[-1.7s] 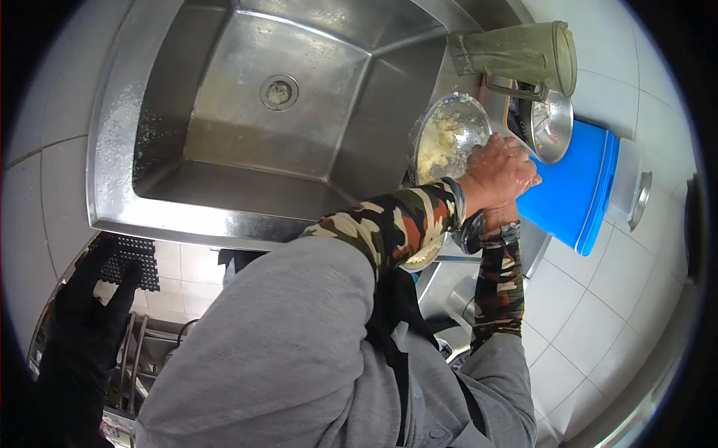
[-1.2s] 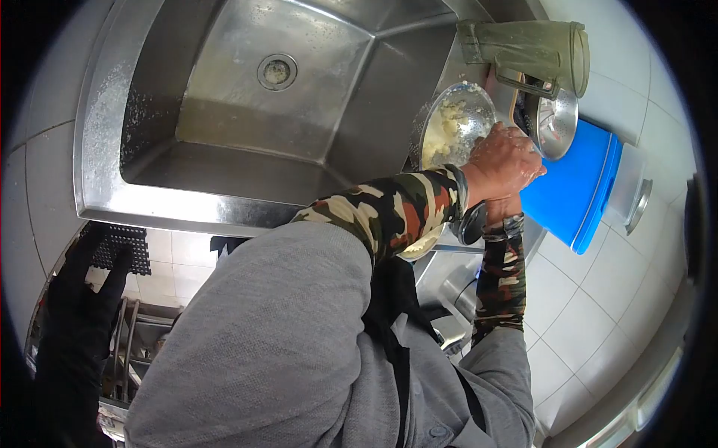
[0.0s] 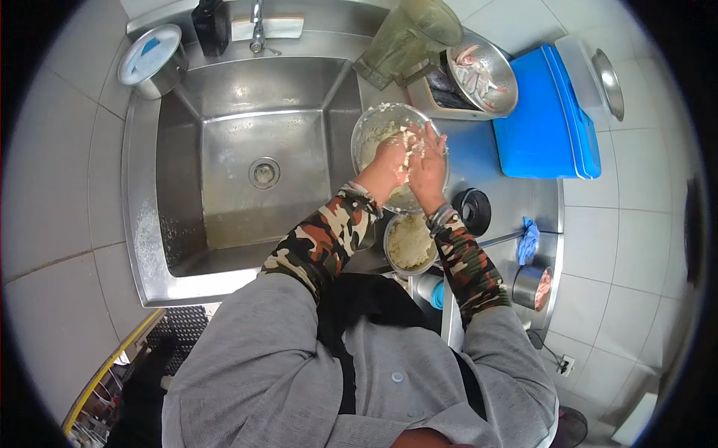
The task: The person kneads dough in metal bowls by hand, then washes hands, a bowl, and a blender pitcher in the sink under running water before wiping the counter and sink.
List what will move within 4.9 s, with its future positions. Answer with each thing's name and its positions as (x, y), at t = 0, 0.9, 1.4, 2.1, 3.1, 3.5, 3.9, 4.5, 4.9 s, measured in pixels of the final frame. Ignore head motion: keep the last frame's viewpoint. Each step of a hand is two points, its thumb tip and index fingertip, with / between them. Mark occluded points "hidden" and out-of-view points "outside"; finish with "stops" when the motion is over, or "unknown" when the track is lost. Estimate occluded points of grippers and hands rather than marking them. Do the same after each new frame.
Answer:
large metal strainer bowl: (398, 155) (398, 155) (398, 155) (398, 155) (398, 155) (398, 155) (399, 153) (376, 139) (333, 114)
lump of pale yellow dough: (408, 155) (406, 162) (394, 151) (420, 186) (420, 238) (429, 250) (421, 237) hidden hidden
lump of pale yellow dough: (376, 150) (376, 150) (376, 150) (376, 150) (376, 150) (376, 150) (376, 150) (362, 160) (314, 152)
left hand: (403, 128)/(414, 131) (410, 137)/(416, 140) (404, 137)/(402, 134) (428, 163)/(438, 173) (427, 249)/(437, 240) (435, 246)/(446, 243) (401, 154)/(412, 143) (332, 167)/(333, 166) (280, 148)/(282, 150)
right hand: (411, 145)/(409, 130) (410, 157)/(417, 131) (418, 159)/(420, 149) (424, 255)/(424, 238) (468, 242)/(464, 235) (475, 223)/(468, 213) (436, 152)/(434, 145) (371, 120)/(386, 105) (323, 140)/(337, 105)

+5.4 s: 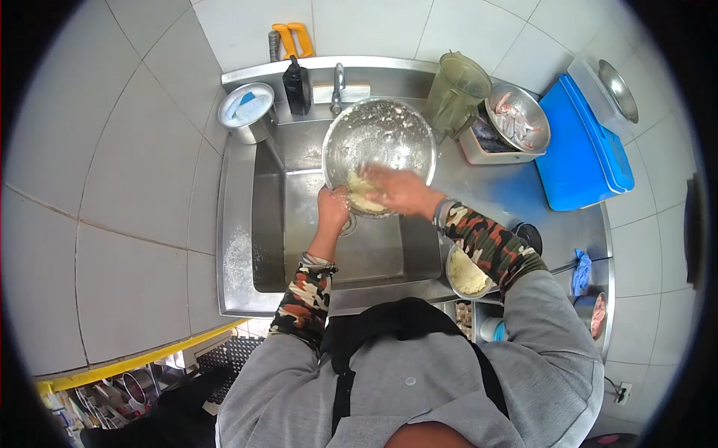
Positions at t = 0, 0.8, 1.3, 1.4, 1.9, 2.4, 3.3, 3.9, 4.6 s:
large metal strainer bowl: (379, 155) (383, 151) (389, 166) (393, 166) (384, 168) (368, 158) (387, 155) (403, 171) (427, 192)
lump of pale yellow dough: (365, 195) (378, 197) (377, 201) (382, 201) (370, 209) (353, 194) (370, 189) (380, 186) (436, 177)
left hand: (347, 187)/(349, 188) (349, 186)/(350, 189) (356, 192)/(355, 190) (363, 193)/(362, 191) (349, 192)/(347, 189) (333, 167)/(335, 179) (372, 188)/(347, 163) (383, 200)/(363, 178) (401, 214)/(395, 196)
right hand: (369, 194)/(366, 171) (373, 159)/(368, 153) (385, 134)/(387, 134) (378, 152)/(378, 148) (367, 199)/(366, 181) (355, 208)/(353, 187) (369, 166)/(355, 166) (387, 166)/(376, 163) (453, 161)/(439, 154)

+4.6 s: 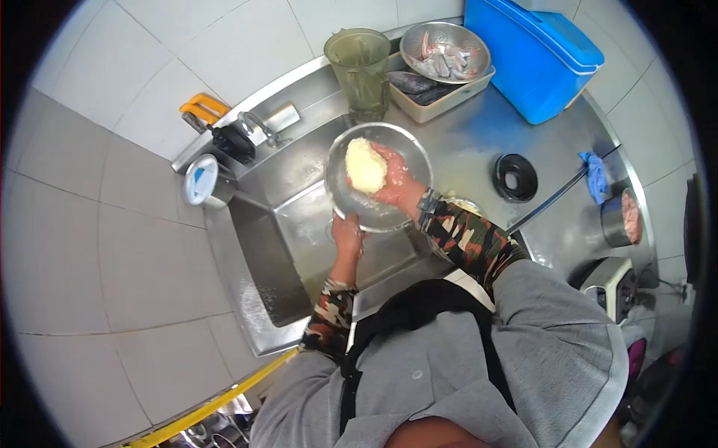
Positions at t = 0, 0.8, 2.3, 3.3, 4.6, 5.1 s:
large metal strainer bowl: (378, 177) (403, 152) stops
lump of pale yellow dough: (365, 166) (368, 156) (288, 212) (311, 235) hidden (301, 234)
left hand: (355, 214)/(346, 199) (345, 148)/(370, 149) (279, 189)/(287, 182) (324, 223)/(326, 215) (299, 219)/(309, 213) (296, 207)/(305, 201)
right hand: (374, 141)/(356, 143) (367, 133)/(355, 138) (279, 211)/(269, 206) (300, 238)/(293, 230) (298, 245)/(290, 239) (291, 234)/(284, 231)

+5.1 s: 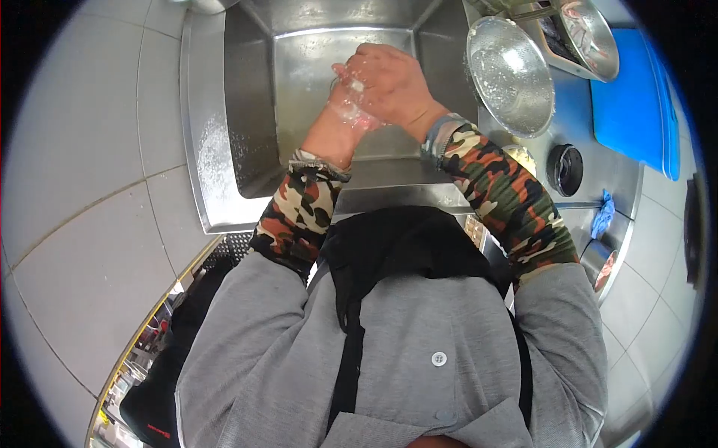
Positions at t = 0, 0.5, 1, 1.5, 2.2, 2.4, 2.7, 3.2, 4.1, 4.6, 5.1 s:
lump of pale yellow dough: (357, 87) (362, 77) (365, 71) hidden hidden hidden hidden (382, 73) (364, 72) (357, 90) hidden
left hand: (364, 45)/(383, 45) (350, 42)/(371, 42) (356, 41)/(383, 41) (454, 50)/(438, 46) (429, 73)/(427, 71) (427, 73)/(427, 71) (420, 72)/(418, 74) (375, 59)/(382, 64) (352, 28)/(380, 22) (353, 48)/(375, 45) (394, 87)/(395, 47)
right hand: (347, 82)/(338, 73) (350, 81)/(345, 64) (360, 69)/(354, 44) (440, 41)/(411, 42) unknown

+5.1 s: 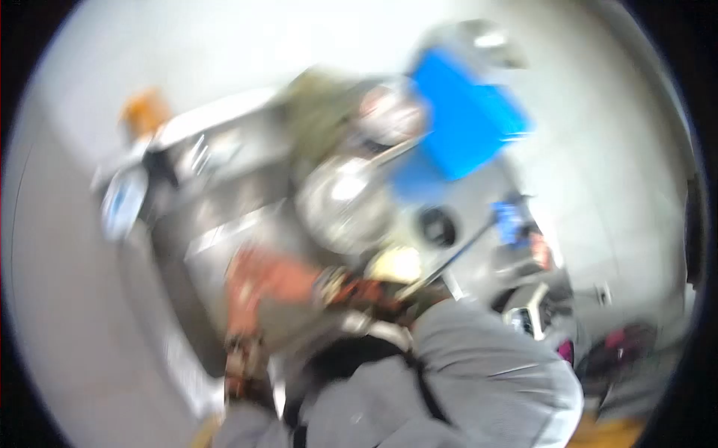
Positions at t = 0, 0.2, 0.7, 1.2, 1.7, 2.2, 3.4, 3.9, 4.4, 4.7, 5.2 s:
lump of pale yellow dough: hidden hidden hidden (273, 240) (269, 224) (271, 227) (250, 286) (364, 277) (404, 273) (416, 275) (406, 279)
left hand: (260, 276)/(252, 249) (294, 262)/(280, 232) (297, 235)/(297, 223) (274, 237)/(266, 234) (275, 241)/(276, 236) (270, 240)/(273, 237) (232, 276)/(237, 270) (358, 262)/(363, 253) (411, 276)/(412, 252) (423, 278)/(425, 254) (413, 299)/(407, 266)
right hand: (258, 290)/(239, 268) (249, 271)/(233, 246) (250, 254)/(237, 232) (270, 226)/(253, 233) (287, 216)/(267, 226) (290, 238)/(282, 238) (265, 251)/(263, 240) (419, 228)/(412, 222) (439, 250)/(433, 247) (438, 253)/(432, 251) (422, 288)/(412, 272)

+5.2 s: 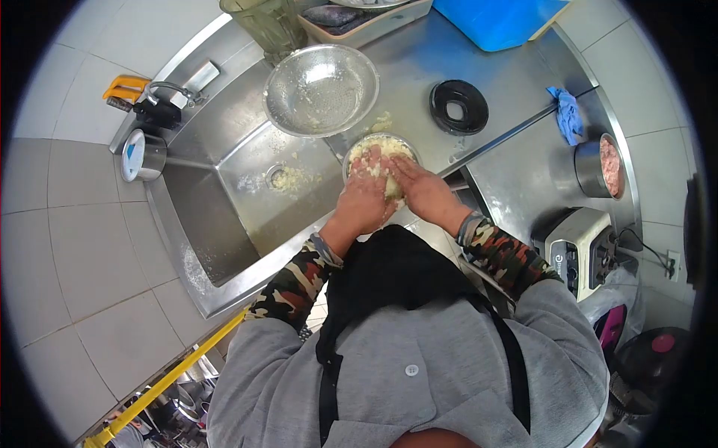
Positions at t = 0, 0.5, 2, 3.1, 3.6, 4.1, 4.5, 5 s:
left hand: (395, 198)/(382, 155) (373, 187)/(377, 157) (197, 111)/(206, 104) (190, 118)/(196, 115) (209, 159)/(207, 154) (200, 294)/(181, 292) (215, 290)/(194, 298) (206, 206)/(184, 197)
right hand: (408, 184)/(392, 162) (413, 166)/(400, 153) (208, 119)/(206, 117) (172, 117)/(174, 124) (187, 114)/(187, 120) (174, 134)/(176, 133) (198, 119)/(196, 122) (192, 121)/(189, 124)

